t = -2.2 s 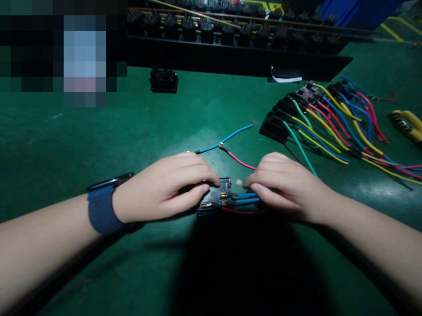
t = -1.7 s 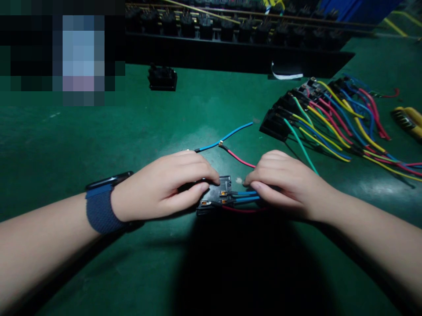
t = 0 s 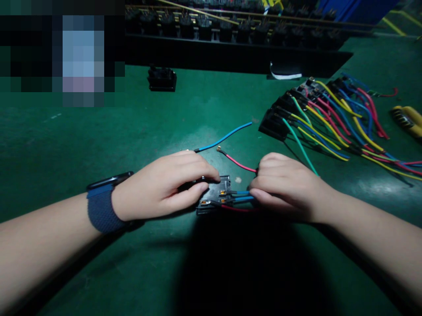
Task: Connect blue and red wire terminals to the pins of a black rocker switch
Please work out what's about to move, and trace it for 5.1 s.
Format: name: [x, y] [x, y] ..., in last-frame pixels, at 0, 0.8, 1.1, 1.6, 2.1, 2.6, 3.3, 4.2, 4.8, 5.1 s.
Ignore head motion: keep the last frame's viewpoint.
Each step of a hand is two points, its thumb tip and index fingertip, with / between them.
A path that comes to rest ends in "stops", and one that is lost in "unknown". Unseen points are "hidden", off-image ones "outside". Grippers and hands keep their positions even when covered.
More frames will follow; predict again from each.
black rocker switch with attached wires: [214, 194] [217, 192] [225, 190] stops
blue wire with brass terminal: [222, 140] [222, 140] [222, 140] [222, 140] [227, 143] [227, 142] [228, 160] [229, 164] [228, 154] [228, 155]
left hand: [209, 187]/[220, 185] [208, 188]/[210, 185] [208, 188]/[218, 182] [197, 160]/[192, 148] [205, 164]/[202, 158] [205, 171]/[215, 163] [199, 169]/[208, 159] [201, 175]/[215, 169] [202, 177]/[213, 177] [206, 179]/[215, 173]
right hand: [252, 194]/[254, 198] [253, 189]/[254, 195] [257, 183]/[257, 191] [256, 177]/[251, 178] [254, 178]/[245, 179] stops

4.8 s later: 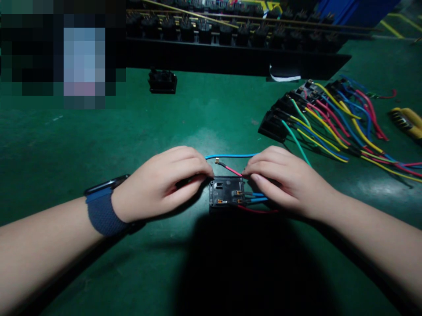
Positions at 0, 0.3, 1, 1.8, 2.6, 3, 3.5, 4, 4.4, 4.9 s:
red wire with brass terminal: [236, 172] [236, 172] [236, 172] [236, 172] [237, 171] [240, 172] [243, 171] [244, 179] [252, 185] [261, 184]
left hand: [202, 179]/[213, 179] [206, 181]/[214, 174] [205, 181]/[214, 176] [206, 182]/[214, 176] [207, 181]/[213, 179] [206, 181]/[212, 179] [209, 187]/[213, 183] [210, 195]/[221, 187] [215, 207]/[223, 199] [208, 189]/[215, 185]
right hand: [253, 178]/[243, 178] [253, 179]/[244, 179] [253, 178]/[243, 179] [253, 178]/[244, 181] [252, 182]/[246, 186] [250, 176]/[249, 174] [258, 176]/[256, 178] [258, 183]/[257, 185] [258, 191]/[250, 189] [259, 190]/[256, 191]

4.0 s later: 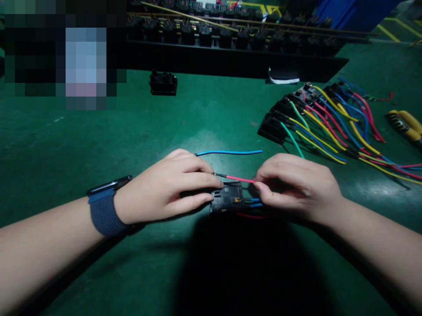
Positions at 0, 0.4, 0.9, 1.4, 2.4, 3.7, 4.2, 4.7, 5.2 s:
red wire with brass terminal: [244, 180] [252, 187] [261, 186] [245, 195] [242, 194] [242, 194] [245, 186] [241, 184] [241, 180]
left hand: [210, 196]/[221, 188] [215, 208]/[223, 200] [208, 190]/[215, 187] [210, 196]/[217, 190] [209, 195]/[219, 194] [208, 196]/[219, 195] [211, 197]/[219, 190] stops
right hand: [257, 185]/[257, 186] [257, 192]/[250, 190] [258, 192]/[256, 192] [250, 200]/[247, 199] [250, 200]/[243, 198] [249, 198]/[243, 198] [251, 193]/[241, 189] [258, 187]/[241, 179] [259, 183]/[245, 180]

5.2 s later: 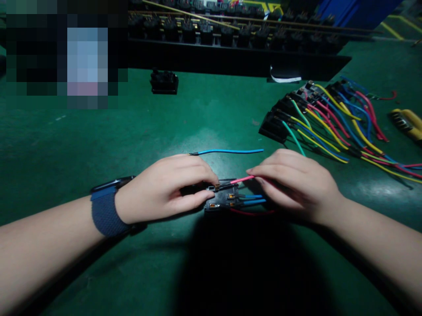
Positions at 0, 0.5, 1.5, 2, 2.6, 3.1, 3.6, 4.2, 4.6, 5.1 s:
red wire with brass terminal: [243, 179] [239, 187] [240, 186] [240, 186] [239, 187] [238, 188] [239, 188] [239, 188] [239, 188] [240, 191]
right hand: [260, 182]/[246, 178] [260, 189]/[245, 182] [252, 188]/[243, 189] [253, 188]/[243, 189] [251, 188]/[243, 190] [251, 188]/[243, 189] [250, 189]/[242, 190] [250, 189]/[243, 190] [251, 190]/[244, 191] [253, 194]/[257, 197]

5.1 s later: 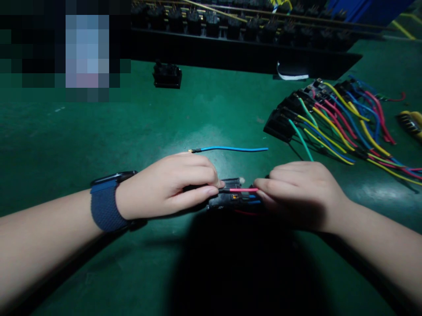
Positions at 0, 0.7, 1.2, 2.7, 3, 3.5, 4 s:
left hand: [215, 192]/[219, 195] [217, 191]/[214, 196] [219, 188]/[217, 193] [220, 185]/[224, 188] [220, 185]/[226, 188] [217, 185]/[223, 189] [217, 186]/[224, 189]
right hand: [257, 194]/[261, 196] [257, 195]/[255, 198] [255, 197]/[247, 193] [255, 197]/[246, 194] [256, 198]/[247, 195] [254, 198]/[247, 196] [254, 196]/[250, 197]

